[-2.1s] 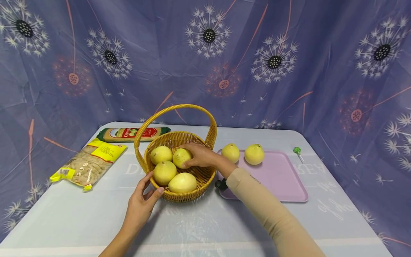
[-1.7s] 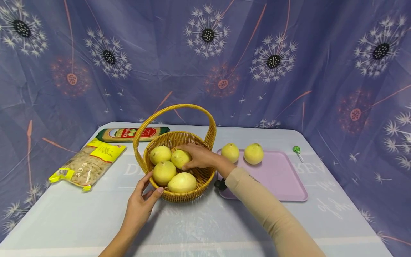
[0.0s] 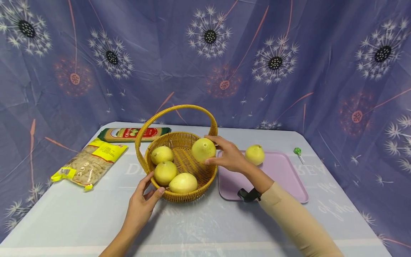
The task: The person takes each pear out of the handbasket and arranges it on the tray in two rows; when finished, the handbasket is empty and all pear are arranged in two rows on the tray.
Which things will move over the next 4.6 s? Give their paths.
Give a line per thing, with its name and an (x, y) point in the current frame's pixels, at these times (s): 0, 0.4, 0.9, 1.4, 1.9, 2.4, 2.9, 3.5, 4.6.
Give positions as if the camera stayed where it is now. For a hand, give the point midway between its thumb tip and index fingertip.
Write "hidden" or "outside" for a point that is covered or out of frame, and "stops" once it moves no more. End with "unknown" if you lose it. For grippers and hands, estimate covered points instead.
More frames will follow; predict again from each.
yellow pear: (204, 151) (221, 149) (245, 151) (270, 152) (279, 153) (280, 156) (280, 158) stops
right hand: (205, 150) (223, 149) (247, 151) (274, 151) (283, 151) (284, 153) (284, 155) (286, 154) (257, 151)

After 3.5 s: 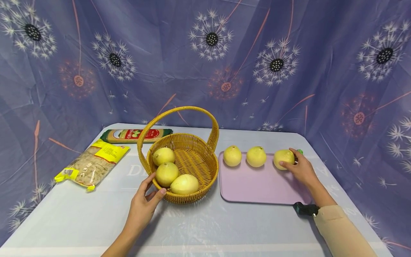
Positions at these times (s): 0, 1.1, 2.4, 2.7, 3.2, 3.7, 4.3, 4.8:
right hand: (288, 156) (259, 152) (203, 170) (195, 174) (184, 177) (180, 182) (178, 186) (178, 187)

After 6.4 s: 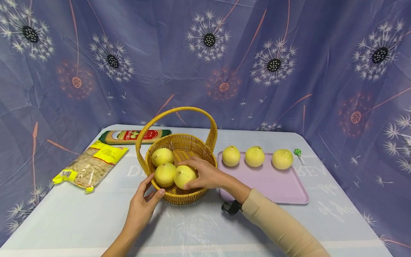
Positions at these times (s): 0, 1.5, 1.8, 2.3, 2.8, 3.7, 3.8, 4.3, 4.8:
yellow pear: (185, 177) (194, 166) (201, 163) (215, 162) (228, 165) (235, 178) (235, 179) stops
right hand: (180, 178) (191, 165) (198, 162) (213, 160) (228, 164) (235, 176) stops

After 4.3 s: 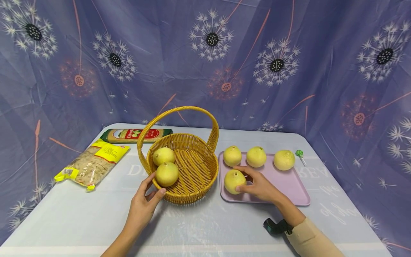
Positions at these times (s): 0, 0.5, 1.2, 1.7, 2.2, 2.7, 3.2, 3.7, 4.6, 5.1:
right hand: (236, 179) (236, 178) (236, 178) (238, 173) (230, 163) (213, 161) (196, 159) (181, 163) (168, 169) (166, 172)

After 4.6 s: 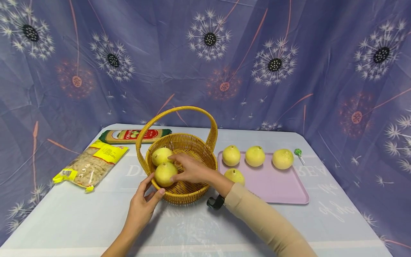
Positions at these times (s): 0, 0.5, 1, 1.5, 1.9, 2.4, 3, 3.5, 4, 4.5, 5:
yellow pear: (166, 174) (166, 174) (165, 175) (166, 176) (168, 177) (170, 172) (177, 161) (195, 155) (217, 154) (239, 158) (255, 165)
right hand: (167, 170) (165, 172) (163, 174) (164, 177) (164, 178) (166, 171) (174, 161) (194, 155) (218, 154) (241, 159) (258, 166)

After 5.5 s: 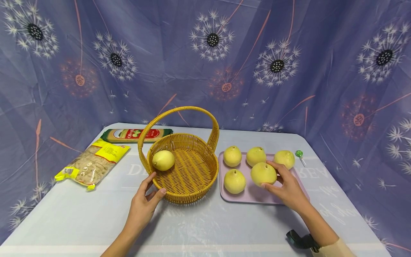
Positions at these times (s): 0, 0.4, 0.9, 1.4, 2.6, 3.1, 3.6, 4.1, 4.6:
right hand: (266, 175) (266, 179) (265, 180) (264, 179) (265, 177) (266, 174) (259, 169) (230, 165) (200, 161)

